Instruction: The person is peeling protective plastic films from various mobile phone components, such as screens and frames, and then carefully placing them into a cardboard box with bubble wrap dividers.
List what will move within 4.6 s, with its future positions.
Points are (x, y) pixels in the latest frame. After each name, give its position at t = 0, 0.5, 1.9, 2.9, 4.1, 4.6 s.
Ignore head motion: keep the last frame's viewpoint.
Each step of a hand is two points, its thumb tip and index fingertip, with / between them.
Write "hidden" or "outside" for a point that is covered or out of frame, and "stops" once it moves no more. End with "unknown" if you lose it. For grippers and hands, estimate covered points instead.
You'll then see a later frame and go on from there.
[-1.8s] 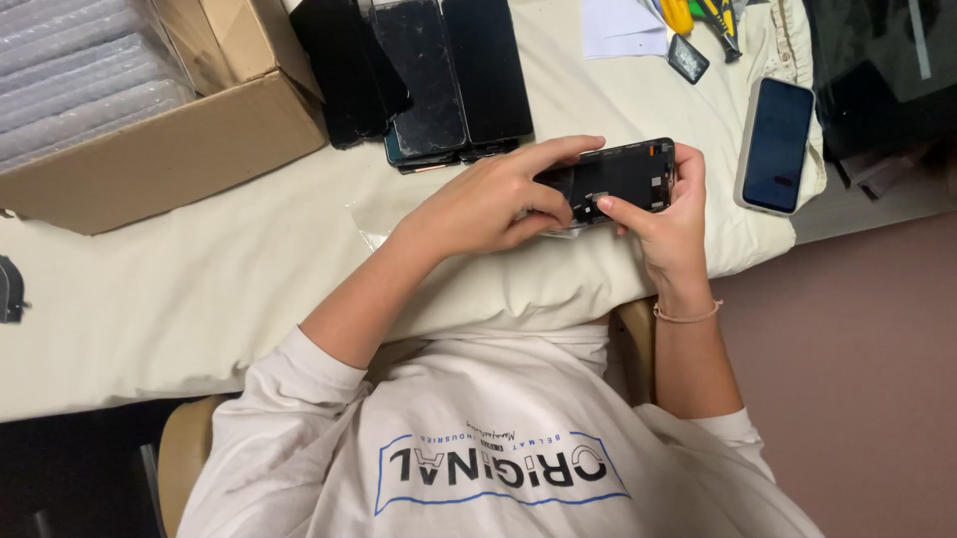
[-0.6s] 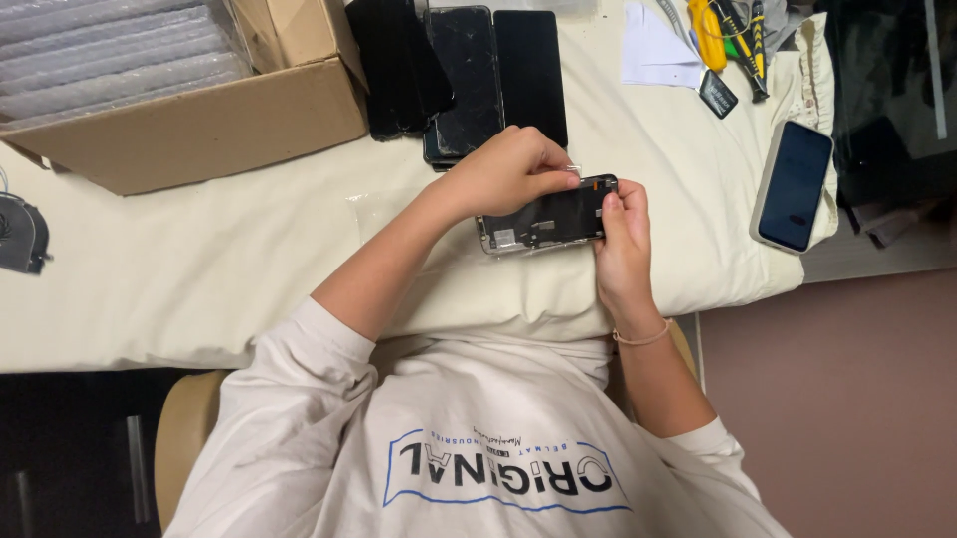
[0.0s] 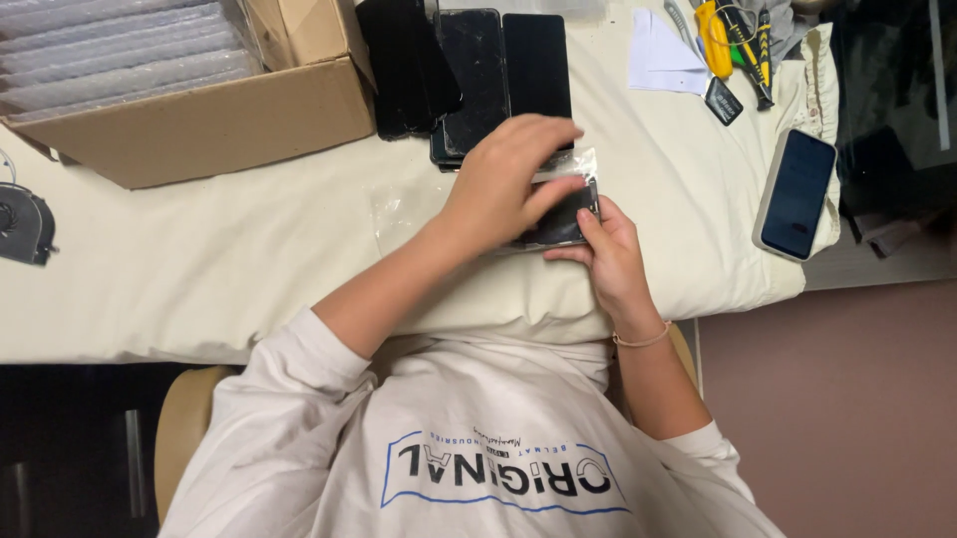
black phone screen: (550, 220) (520, 152) (498, 215) (500, 182) (475, 137) (457, 147)
clear plastic bag: (449, 206) (520, 149) (498, 141) (512, 135) (477, 121) (457, 131)
left hand: (579, 181)/(579, 129) (485, 185)/(488, 161) (489, 222)/(492, 213) (459, 173)/(454, 139) (390, 79)/(397, 65) (361, 100)/(374, 92)
right hand: (583, 209)/(569, 198) (571, 180)/(597, 146) (555, 79)/(563, 77) (549, 159)/(550, 142) (574, 150)/(577, 129) (556, 129)/(555, 120)

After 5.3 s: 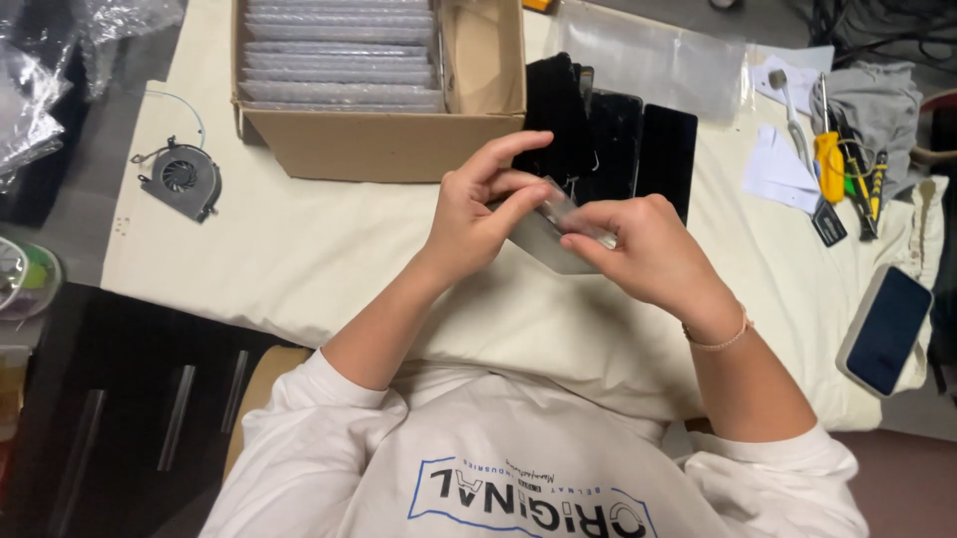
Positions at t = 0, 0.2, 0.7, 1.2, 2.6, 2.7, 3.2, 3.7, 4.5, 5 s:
black phone screen: (559, 239) (546, 177) (538, 11) (490, 38) hidden hidden hidden hidden hidden hidden
clear plastic bag: (562, 227) (545, 168) (549, 9) (494, 38) hidden hidden hidden hidden hidden hidden
clear plastic bag: hidden hidden hidden hidden hidden hidden (693, 26) (735, 22) (624, 244) (613, 280)
left hand: (547, 188)/(547, 133) (484, 116)/(468, 63) (474, 67)/(460, 67) (417, 45)/(431, 11) (512, 49)/(525, 38) (572, 71)/(590, 58) (586, 49)/(586, 39) (628, 8)/(632, 7) (504, 208)/(479, 169) (496, 228)/(464, 183)
right hand: (572, 247)/(559, 230) (568, 182)/(558, 169) (570, 1)/(584, 22) outside (543, 84)/(528, 79) (607, 100)/(590, 93) (711, 78)/(733, 81) (753, 80)/(756, 83) (671, 265)/(682, 257) (668, 225)/(688, 231)

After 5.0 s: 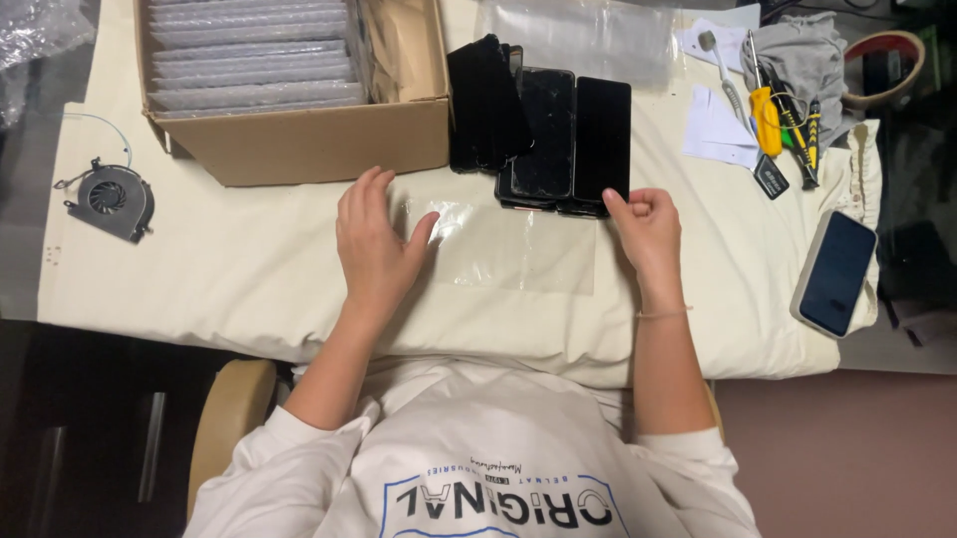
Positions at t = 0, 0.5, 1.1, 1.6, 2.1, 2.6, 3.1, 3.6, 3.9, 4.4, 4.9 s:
phone screen with silver frame: (603, 139) (608, 139) (612, 129) (630, 175) (622, 250) (690, 274) (685, 270) (685, 269) (675, 268) (635, 280) (607, 251)
clear plastic bag: (501, 247) (516, 253) (516, 253) (516, 253) (516, 253) (519, 296) (522, 293) (559, 302) (539, 295) (578, 285) (566, 257)
left hand: (430, 216)/(390, 174) (459, 214)/(432, 177) (464, 220)/(438, 182) (514, 207)/(491, 155) (559, 236)/(563, 233) (576, 258)/(572, 253) (580, 270)/(579, 260) (597, 269)/(607, 250) (593, 258)/(601, 241) (621, 256)/(638, 229) (626, 318)/(635, 306)
right hand: (608, 194)/(630, 199) (622, 186)/(646, 176) (591, 178)/(634, 176) (683, 216)/(650, 203) (681, 254)/(672, 237) (743, 293)/(739, 280) (736, 289)/(734, 276) (737, 287)/(737, 274) (727, 286)/(728, 274) (685, 279)/(684, 261) (663, 256)/(653, 240)

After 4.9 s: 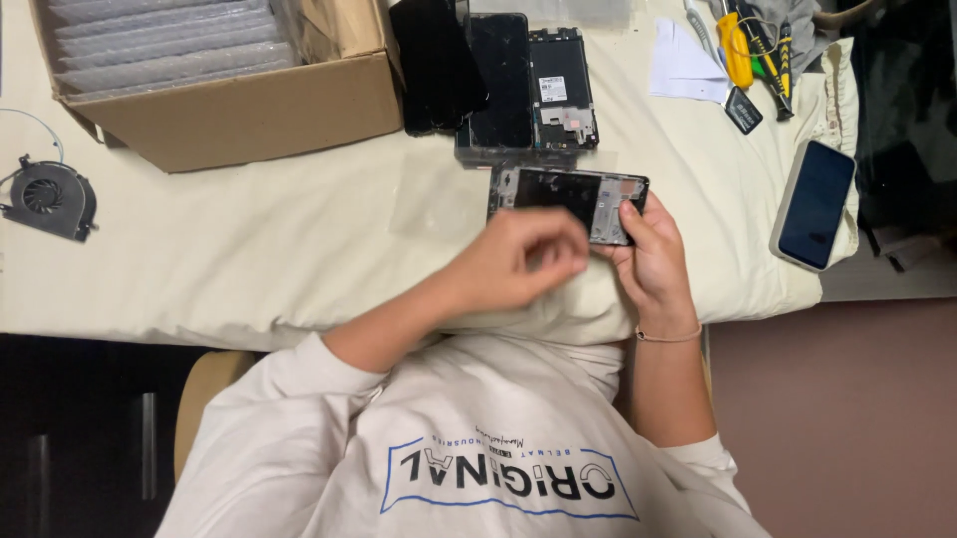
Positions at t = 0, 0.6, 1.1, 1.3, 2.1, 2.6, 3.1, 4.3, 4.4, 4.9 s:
phone screen with silver frame: (568, 203) (543, 206) (511, 220) (498, 227) (515, 226) (482, 233) (483, 206) (483, 188) stops
clear plastic bag: (493, 202) (431, 225) (462, 233) (463, 237) (497, 229) (452, 232) (395, 223) (410, 183) (414, 180) (396, 173)
left hand: (584, 268)/(592, 254) (400, 154)/(509, 178) (396, 159)/(503, 174) (401, 150)/(517, 168) (383, 164)/(484, 185) (382, 164)/(499, 183) (470, 224)/(498, 155) (452, 162)/(461, 155) (454, 165)/(461, 162) (442, 153)/(437, 151)
right hand: (625, 202)/(616, 187) (617, 195)/(596, 182) (604, 208)/(586, 189) (589, 216)/(583, 188) (601, 208)/(604, 194) (568, 194)/(582, 175) (560, 118)/(558, 96) (537, 155)/(541, 130) (548, 148)/(544, 144) (547, 141)/(560, 122)

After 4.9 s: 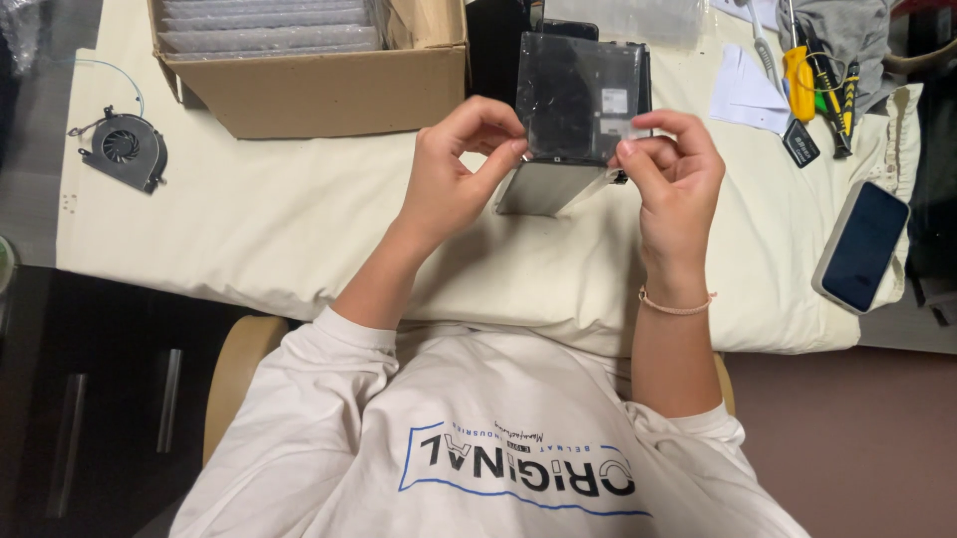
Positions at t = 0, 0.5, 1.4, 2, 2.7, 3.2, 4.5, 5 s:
phone screen with silver frame: (550, 184) (555, 180) (615, 216) (544, 200) outside outside hidden hidden
clear plastic bag: (571, 131) (562, 169) (616, 213) (548, 191) outside outside hidden hidden
left hand: (522, 141)/(518, 139) (534, 160)/(533, 154) (554, 185)/(561, 176) (497, 109)/(506, 118) outside (352, 10)/(352, 10) outside outside
right hand: (621, 143)/(637, 125) (610, 155)/(625, 117) (700, 210)/(693, 203) (638, 207)/(618, 200) outside outside outside outside

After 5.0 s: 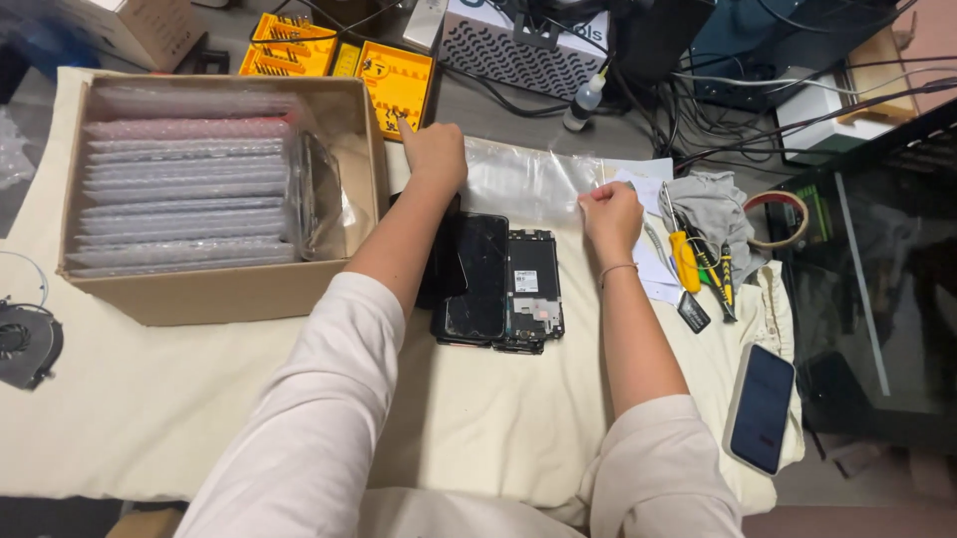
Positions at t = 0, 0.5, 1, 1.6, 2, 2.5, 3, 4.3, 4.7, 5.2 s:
cracked black phone screen: (478, 276) (478, 276) (478, 276) (478, 276) (482, 270) (508, 271) (551, 241) (545, 304) (535, 311) (526, 321)
clear plastic bag: (526, 179) (546, 189) (483, 406) (395, 429) (394, 436) (392, 440) (391, 439) (375, 463) (365, 466) (361, 465)
left hand: (444, 159)/(449, 154) (478, 130)/(462, 86) (410, 521)/(437, 444) (410, 329)/(421, 314) (396, 326)/(414, 321) (415, 329)/(431, 325) (424, 330)/(433, 315) (428, 356)/(442, 333) (428, 358)/(446, 341) (429, 375)/(441, 333)
right hand: (583, 201)/(593, 200) (632, 197)/(634, 198) (581, 310)/(590, 298) (489, 319)/(473, 298) (467, 357)/(465, 326) (523, 325)/(521, 307) (576, 304)/(625, 282) (591, 322)/(608, 286) (580, 327)/(592, 294) (556, 341)/(571, 319)

